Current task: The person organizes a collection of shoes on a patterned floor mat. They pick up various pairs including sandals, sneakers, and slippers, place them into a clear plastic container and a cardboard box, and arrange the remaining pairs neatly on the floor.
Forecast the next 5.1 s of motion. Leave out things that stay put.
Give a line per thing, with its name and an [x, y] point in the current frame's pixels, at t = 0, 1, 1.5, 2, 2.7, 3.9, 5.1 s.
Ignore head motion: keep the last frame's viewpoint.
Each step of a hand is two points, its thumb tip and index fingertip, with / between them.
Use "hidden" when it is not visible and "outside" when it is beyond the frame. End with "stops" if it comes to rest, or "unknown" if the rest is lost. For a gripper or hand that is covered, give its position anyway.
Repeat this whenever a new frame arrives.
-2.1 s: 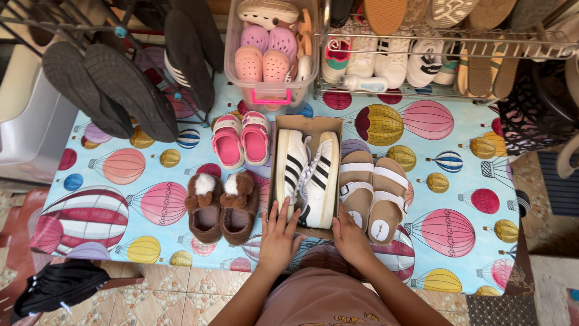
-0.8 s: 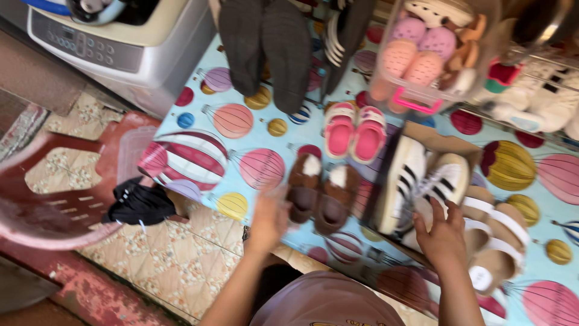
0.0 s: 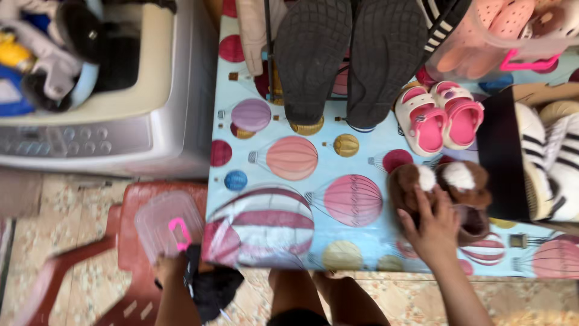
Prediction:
clear plastic lid with pink handle: [169, 226] [175, 222] [165, 216] [434, 208] outside outside outside
left hand: [186, 243]/[156, 247] [167, 200]/[148, 194] [173, 202]/[146, 200] [341, 220]/[317, 208] [517, 227]/[521, 169] [525, 10]/outside outside
right hand: [399, 213]/[418, 185] [395, 218]/[420, 190] [396, 232]/[419, 202] [459, 247]/[463, 214] [541, 244]/[552, 250] outside outside

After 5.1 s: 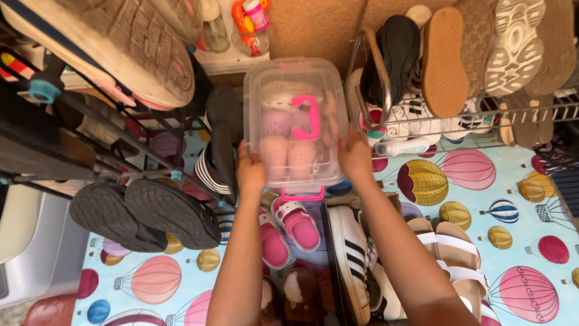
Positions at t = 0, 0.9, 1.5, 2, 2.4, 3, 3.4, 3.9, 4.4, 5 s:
clear plastic lid with pink handle: [294, 122] [296, 124] [298, 131] [297, 128] [297, 129] [297, 130] [303, 138] [303, 137] [298, 127] [303, 122]
left hand: [254, 152]/[242, 140] [260, 159]/[249, 134] [261, 164]/[250, 134] [260, 162]/[248, 133] [261, 162]/[248, 133] [294, 147]/[282, 125] [297, 147]/[284, 124] [298, 148]/[285, 126] [288, 158]/[271, 138] [293, 185]/[268, 157]
right hand: [341, 138]/[351, 123] [318, 167]/[324, 146] [308, 209]/[300, 177] [301, 205]/[299, 179] [305, 200]/[299, 181] [305, 149]/[302, 139] [294, 71]/[299, 73] [286, 82]/[294, 74] [317, 156]/[325, 131] [351, 155]/[344, 155]

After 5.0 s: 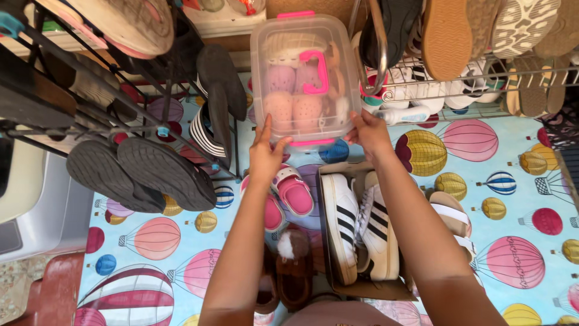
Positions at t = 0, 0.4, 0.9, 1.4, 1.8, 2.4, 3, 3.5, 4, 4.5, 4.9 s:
clear plastic lid with pink handle: [305, 79] [310, 78] [305, 135] stops
clear plastic container of small shoes: [305, 88] [309, 85] [306, 143] stops
cardboard shoebox with striped white sneakers: [362, 228] [362, 228] [361, 217] [362, 213] [358, 210] [355, 208] [367, 210] [362, 247] [309, 69] [308, 59] [305, 56]
left hand: [293, 142]/[268, 113] [304, 137]/[267, 111] [342, 235]/[327, 219] [338, 244]/[330, 231] [333, 235]/[327, 222] [333, 209]/[316, 209] [341, 218]/[321, 204] [325, 282]/[304, 240] [271, 82]/[270, 72] [279, 114]/[262, 85] [281, 124]/[263, 94]
right hand: [353, 113]/[347, 114] [357, 108]/[359, 104] [460, 242]/[458, 237] [388, 291]/[405, 256] [395, 277]/[398, 255] [406, 254]/[390, 238] [410, 237]/[386, 235] [421, 287]/[411, 254] [366, 78]/[351, 85] [357, 138]/[369, 103] [355, 117]/[360, 121]

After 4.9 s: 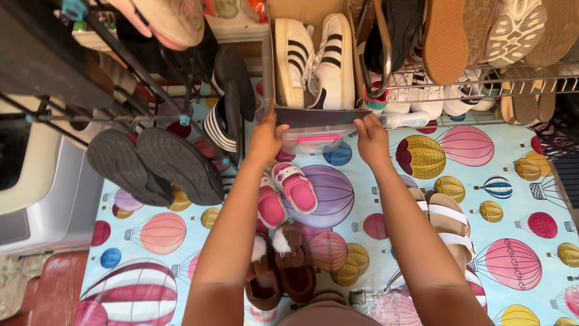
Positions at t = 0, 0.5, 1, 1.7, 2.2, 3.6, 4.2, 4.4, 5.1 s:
pair of brown furry slippers: [279, 267] [279, 267] [279, 267] [273, 275] [270, 268] [150, 275] [161, 257] stops
pair of tan sandals with white straps: [443, 231] [443, 231] [443, 231] [433, 242] [428, 235] [226, 251] [231, 244] stops
left hand: [286, 125]/[271, 96] [288, 194]/[270, 163] [287, 268]/[256, 240] [244, 262]/[234, 249] [285, 278]/[266, 269] [160, 283]/[148, 279] [285, 232]/[274, 219] [348, 218]/[335, 206] [450, 215]/[441, 200]
right hand: [356, 121]/[361, 126] [349, 176]/[360, 161] [394, 252]/[425, 229] [418, 254]/[437, 256] [426, 233]/[436, 248] [225, 259]/[234, 263] [359, 250]/[353, 243] [433, 211]/[424, 200] [573, 26]/outside

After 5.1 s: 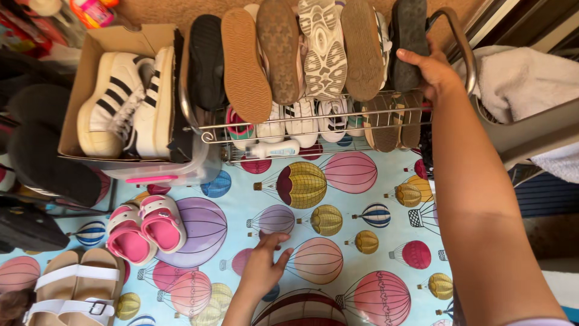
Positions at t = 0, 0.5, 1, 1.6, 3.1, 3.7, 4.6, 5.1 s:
small black shoe: [398, 50] [407, 47] [304, 199] [226, 280] [221, 242] [230, 240] [217, 252] [217, 252]
small black shoe: [410, 41] [426, 40] [336, 197] [273, 292] [250, 251] stops
small white velcro sneaker: [382, 50] [382, 50] [382, 50] hidden hidden [378, 47] [250, 257] [174, 292]
small white velcro sneaker: [362, 50] [362, 50] [362, 50] [362, 50] [366, 54] [388, 47] [273, 284] outside
left hand: [291, 251]/[287, 235] [320, 152]/[318, 116] [312, 180]/[305, 146] [233, 261]/[239, 233] [255, 230]/[245, 204] [248, 233]/[239, 213] [233, 257]/[247, 246] [157, 284]/[150, 274]
right hand: [399, 55]/[420, 33] [409, 47]/[445, 21] [365, 190]/[337, 183] [300, 267]/[283, 265] [370, 68]/[392, 22] [404, 45]/[404, 23] [313, 286]/[295, 245] [224, 314]/[211, 314]

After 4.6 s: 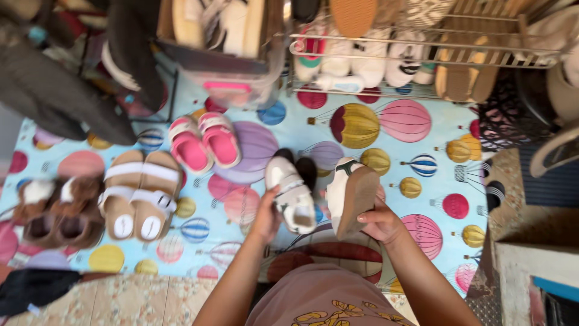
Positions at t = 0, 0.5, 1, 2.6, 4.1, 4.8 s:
small white velcro sneaker: [290, 194] [207, 216] hidden [206, 218] stops
small white velcro sneaker: [352, 197] [229, 239] [254, 216] [254, 216] hidden hidden
pair of white and pink chunky sneakers: [425, 13] [425, 13] [425, 13] [355, 196] [365, 218] [365, 218]
pale pink sneakers with brown star-tread soles: [389, 14] [389, 14] [389, 14] [389, 14] outside [335, 184]
white sneaker with orange gum sole: [353, 18] [353, 18] [353, 18] [353, 18] outside [312, 171]
left hand: [278, 188]/[287, 183] [197, 203]/[189, 194] [235, 154]/[217, 134] [278, 152]/[265, 128] [396, 18]/outside [270, 186]/[248, 160]
right hand: [361, 222]/[343, 186] [263, 237]/[252, 234] [365, 84]/[389, 66] [378, 214]/[364, 205] outside [346, 173]/[349, 156]

